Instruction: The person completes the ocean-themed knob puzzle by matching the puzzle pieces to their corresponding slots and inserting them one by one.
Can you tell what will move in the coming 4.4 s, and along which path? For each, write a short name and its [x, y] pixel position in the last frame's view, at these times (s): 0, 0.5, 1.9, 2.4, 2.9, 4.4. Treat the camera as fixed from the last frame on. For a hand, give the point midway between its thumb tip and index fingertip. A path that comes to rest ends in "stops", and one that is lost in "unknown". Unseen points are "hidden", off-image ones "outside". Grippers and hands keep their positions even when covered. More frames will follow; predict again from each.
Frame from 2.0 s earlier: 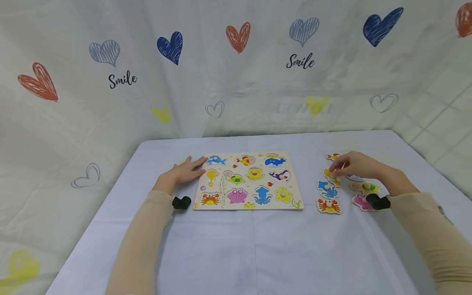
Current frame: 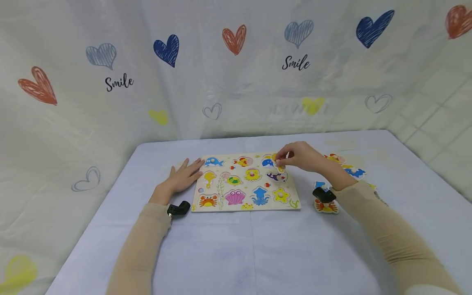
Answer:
yellow seahorse puzzle piece: [278, 161] [247, 159] [208, 180] stops
right hand: [283, 163] [251, 160] [211, 178] [210, 180] [211, 181] [278, 163]

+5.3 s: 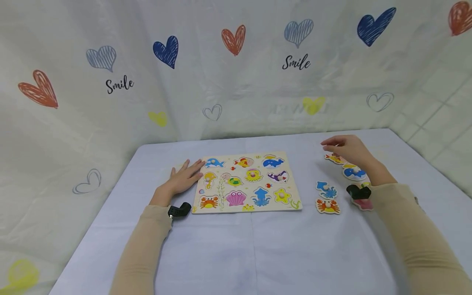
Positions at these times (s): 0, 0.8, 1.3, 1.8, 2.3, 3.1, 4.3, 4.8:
orange fish puzzle piece: [336, 158] [336, 158] [335, 158] [331, 152] [312, 147] [274, 149] [244, 161] [243, 162]
right hand: [330, 145] [345, 157] [345, 157] [340, 151] [320, 146] [280, 147] [250, 158] [249, 161]

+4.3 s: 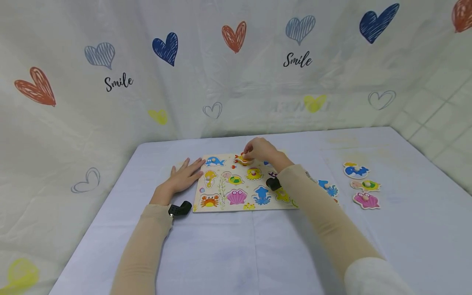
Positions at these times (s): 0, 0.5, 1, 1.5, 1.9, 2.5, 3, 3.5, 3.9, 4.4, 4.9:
blue squid puzzle piece: [328, 188] [328, 188] [328, 188] [328, 188] [328, 188] [328, 188] [328, 188] [328, 188] [328, 187] [319, 182] [298, 182]
right hand: [250, 157] [250, 159] [249, 160] [250, 159] [260, 154] [292, 160] [320, 178] [334, 188] [333, 187] [324, 182] [305, 183]

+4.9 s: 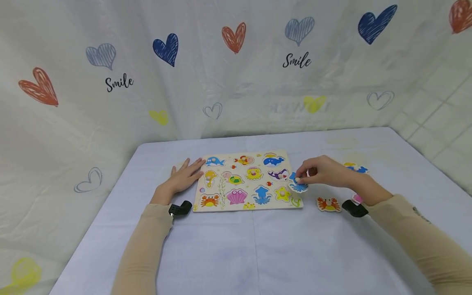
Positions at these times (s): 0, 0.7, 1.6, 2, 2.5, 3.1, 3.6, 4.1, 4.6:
blue squid puzzle piece: [297, 182] [274, 187] [262, 195] stops
right hand: [304, 182] [279, 187] [269, 195] [267, 195] [267, 195] [279, 185] [307, 165] [338, 160] [361, 166]

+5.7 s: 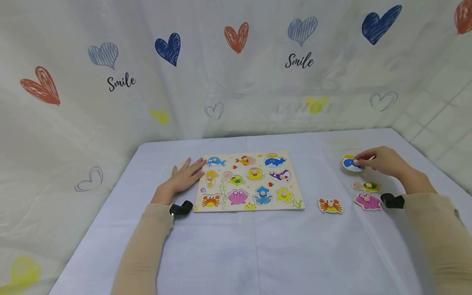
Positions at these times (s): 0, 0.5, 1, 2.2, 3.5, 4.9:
blue whale puzzle piece: [353, 163] [341, 153] [321, 151] [280, 158] [274, 160] hidden
right hand: [363, 163] [351, 153] [329, 150] [288, 156] [280, 160] unknown

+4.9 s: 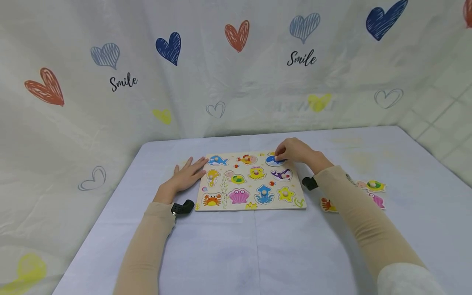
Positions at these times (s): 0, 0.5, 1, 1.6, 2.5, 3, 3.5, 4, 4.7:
orange crab puzzle piece: [328, 206] [328, 206] [328, 206] [328, 206] [328, 206] [328, 206] [332, 205] [323, 194] [264, 186]

